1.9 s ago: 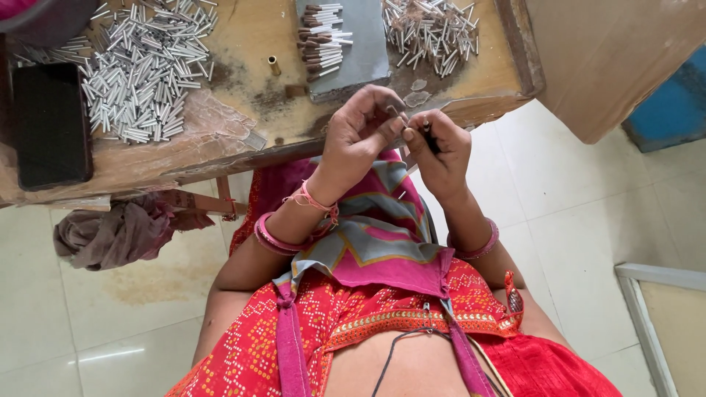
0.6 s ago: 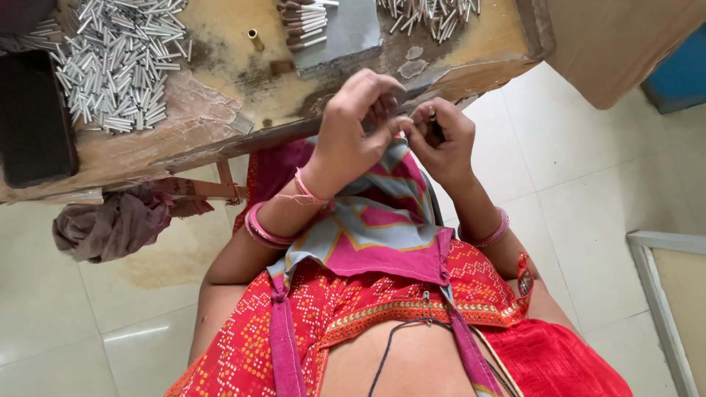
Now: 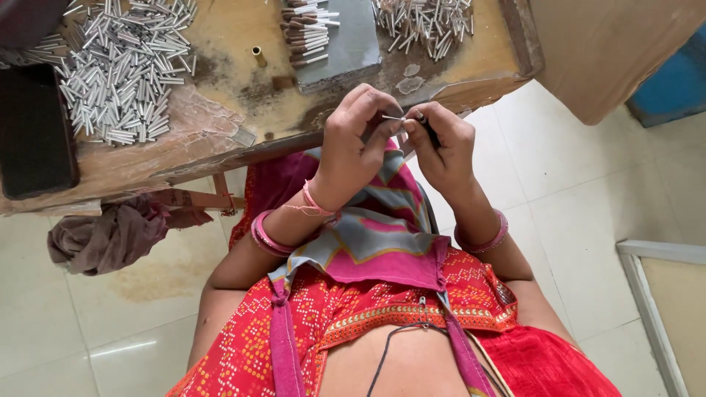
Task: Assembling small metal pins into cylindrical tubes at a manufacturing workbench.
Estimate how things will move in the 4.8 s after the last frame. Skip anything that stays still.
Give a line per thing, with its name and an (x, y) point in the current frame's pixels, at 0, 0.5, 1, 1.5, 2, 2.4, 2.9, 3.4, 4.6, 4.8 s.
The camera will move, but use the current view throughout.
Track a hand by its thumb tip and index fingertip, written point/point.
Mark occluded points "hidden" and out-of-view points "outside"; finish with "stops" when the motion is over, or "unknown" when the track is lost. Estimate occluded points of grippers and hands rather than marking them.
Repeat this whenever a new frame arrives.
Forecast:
small black hand tool: (429, 132) (419, 134) (409, 136) (429, 140) (428, 140) (430, 137) (436, 55) (432, 76) (423, 112) (429, 116)
small silver tube: (395, 118) (383, 105) (387, 112) (398, 121) (397, 121) (401, 121) (315, 45) hidden hidden hidden
small silver tube: hidden hidden hidden hidden hidden hidden hidden (411, 62) (391, 90) (398, 99)
left hand: (393, 120)/(396, 111) (378, 105)/(376, 98) (387, 118)/(385, 111) (396, 125)/(398, 119) (398, 126)/(396, 116) (396, 125)/(391, 118) (317, 50)/(312, 35) (400, 90)/(402, 75) (389, 94)/(384, 89) (393, 98)/(391, 85)
right hand: (409, 118)/(409, 119) (401, 124)/(392, 106) (398, 124)/(392, 95) (406, 130)/(408, 129) (405, 130)/(408, 130) (407, 124)/(410, 128) (429, 48)/(440, 39) (414, 70)/(415, 59) (399, 100)/(400, 88) (403, 105)/(411, 103)

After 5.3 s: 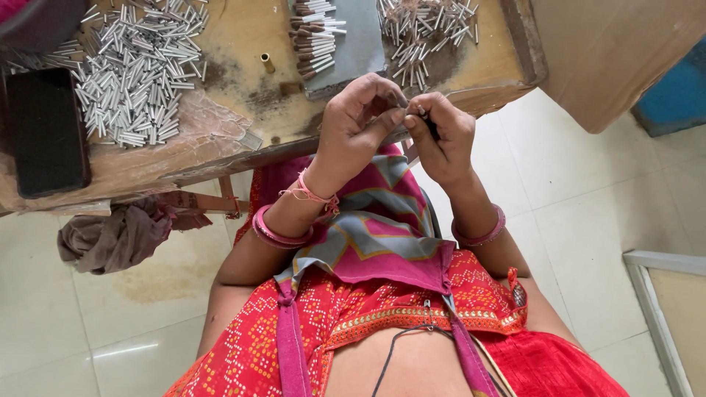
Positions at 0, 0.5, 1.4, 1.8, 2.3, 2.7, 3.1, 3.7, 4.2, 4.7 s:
small black hand tool: (430, 126) (447, 104) (418, 52) (411, 84) (430, 110) (436, 122) (432, 131) (414, 76) (431, 66) (409, 92)
small silver tube: (402, 108) (386, 98) hidden hidden hidden hidden hidden hidden hidden hidden
small silver tube: hidden hidden (395, 38) (392, 65) (398, 88) (403, 102) (401, 106) (321, 31) hidden hidden
left hand: (400, 114)/(399, 101) (374, 103)/(378, 90) (369, 48)/(389, 23) (381, 56)/(379, 50) (393, 90)/(394, 81) (394, 93)/(393, 89) (397, 104)/(397, 92) (312, 36)/(310, 25) (384, 69)/(403, 43) (383, 64)/(382, 57)
right hand: (407, 112)/(414, 110) (420, 88)/(428, 91) (412, 52)/(403, 42) (399, 73)/(391, 46) (406, 99)/(408, 89) (410, 108)/(418, 108) (408, 120)/(415, 120) (403, 73)/(414, 68) (409, 64)/(407, 59) (399, 82)/(390, 48)

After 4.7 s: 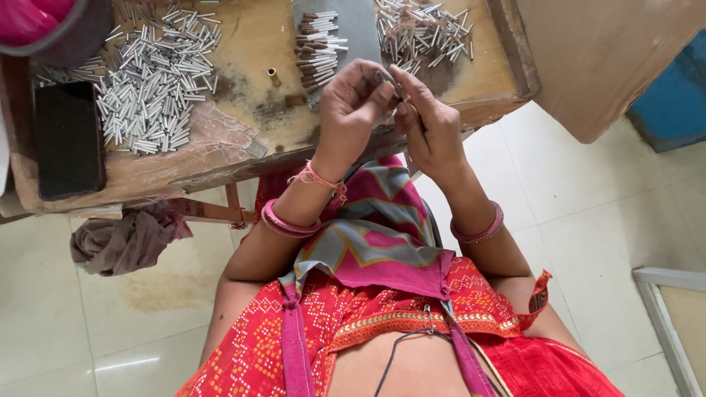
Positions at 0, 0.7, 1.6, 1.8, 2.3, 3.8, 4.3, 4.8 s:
small black hand tool: (413, 110) (431, 132) (433, 146) (431, 148) hidden (412, 110) (430, 136) (438, 136)
small silver tube: (392, 84) (403, 113) (407, 129) (405, 130) (337, 57) hidden hidden hidden
small silver tube: hidden hidden hidden hidden hidden (392, 94) (396, 107) (406, 120)
left hand: (388, 85)/(388, 78) (399, 110)/(395, 105) (403, 120)/(399, 113) (402, 124)/(396, 119) (332, 61)/(327, 54) (381, 79)/(380, 77) (386, 97)/(383, 93) (397, 108)/(395, 107)
right hand: (403, 101)/(395, 70) (411, 119)/(415, 121) (411, 131)/(415, 132) (410, 134)/(412, 135) (410, 111)/(406, 102) (407, 99)/(399, 81) (407, 119)/(401, 103) (414, 124)/(418, 126)

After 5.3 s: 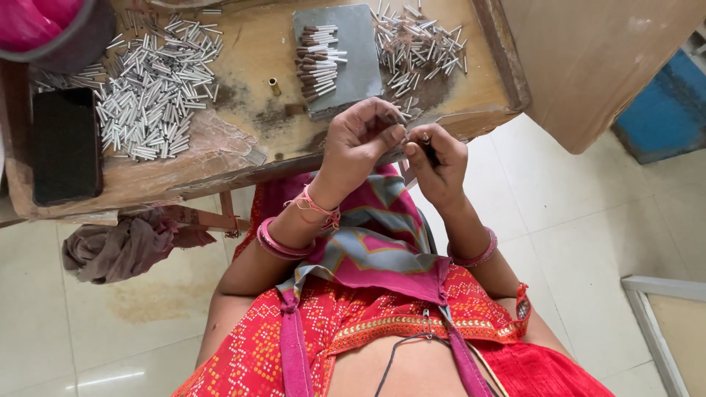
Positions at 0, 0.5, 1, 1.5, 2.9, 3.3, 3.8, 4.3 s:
small black hand tool: (429, 152) (423, 120) (430, 103) hidden (436, 150) (434, 155) (429, 164) (432, 164)
small silver tube: (404, 135) (332, 74) hidden hidden hidden hidden hidden hidden
small silver tube: hidden hidden hidden (410, 111) (409, 134) (407, 140) (402, 146) (405, 146)
left hand: (400, 129)/(399, 120) (326, 76)/(325, 67) (390, 116)/(397, 104) (403, 105)/(403, 104) (398, 127)/(399, 119) (403, 134)/(404, 127) (394, 132)/(395, 131) (402, 139)/(396, 135)
right hand: (407, 142)/(411, 142) (408, 113)/(415, 109) (409, 103)/(411, 106) (441, 87)/(425, 79) (416, 137)/(421, 137) (413, 141)/(416, 139) (405, 152)/(410, 148) (412, 149)/(415, 148)

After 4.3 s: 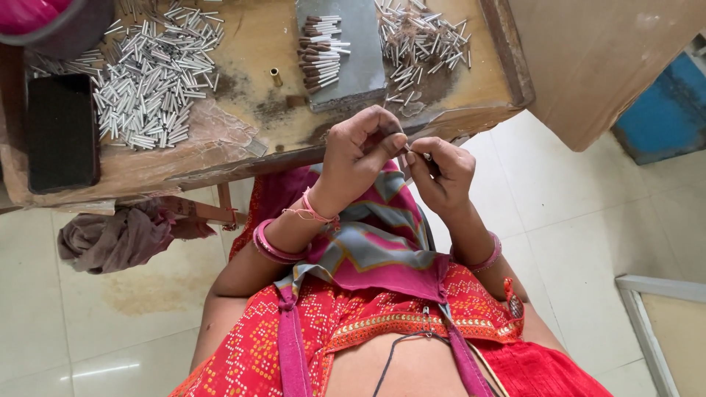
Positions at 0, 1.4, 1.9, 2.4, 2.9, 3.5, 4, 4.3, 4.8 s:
small black hand tool: (431, 165) hidden (419, 128) (431, 136) (429, 140) (410, 111) (428, 93) (450, 65) (434, 89)
small silver tube: hidden (417, 118) (393, 105) (403, 119) (404, 124) (339, 55) hidden hidden hidden
left hand: (402, 139)/(396, 135) (411, 106)/(409, 107) (389, 94)/(386, 91) (400, 120)/(399, 112) (396, 119)/(395, 110) (330, 60)/(328, 49) (398, 108)/(399, 99) (380, 78)/(396, 62) (370, 54)/(369, 58)
right hand: (412, 149)/(415, 148) (450, 81)/(436, 62) (402, 110)/(399, 77) (406, 125)/(411, 120) (408, 128)/(415, 126) (402, 106)/(406, 102) (409, 100)/(410, 100) (431, 60)/(425, 62) (409, 50)/(401, 43)

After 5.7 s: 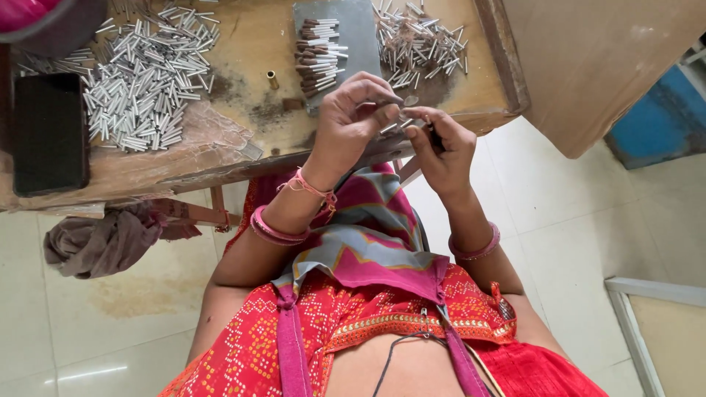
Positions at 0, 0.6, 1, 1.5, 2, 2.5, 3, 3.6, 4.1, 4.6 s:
small black hand tool: (435, 138) (438, 149) (432, 160) (425, 143) (413, 99) (441, 118) (430, 127) (417, 137) (435, 145) (433, 153)
small silver tube: (402, 109) (410, 128) (408, 137) (399, 130) hidden hidden hidden hidden hidden hidden
small silver tube: hidden hidden hidden hidden hidden (407, 84) (391, 94) (393, 111) (407, 126) (412, 133)
left hand: (390, 104)/(389, 100) (401, 125)/(401, 117) (406, 136)/(401, 131) (395, 133)/(390, 122) (356, 69)/(352, 65) (408, 88)/(412, 75) (380, 75)/(376, 75) (387, 102)/(382, 99) (399, 119)/(400, 111) (406, 130)/(405, 120)
right hand: (409, 126)/(410, 112) (412, 135)/(419, 135) (408, 146)/(412, 145) (406, 130)/(409, 128) (400, 97)/(405, 89) (460, 61)/(449, 59) (407, 104)/(398, 86) (402, 120)/(397, 92) (414, 130)/(421, 134) (414, 140)/(417, 140)

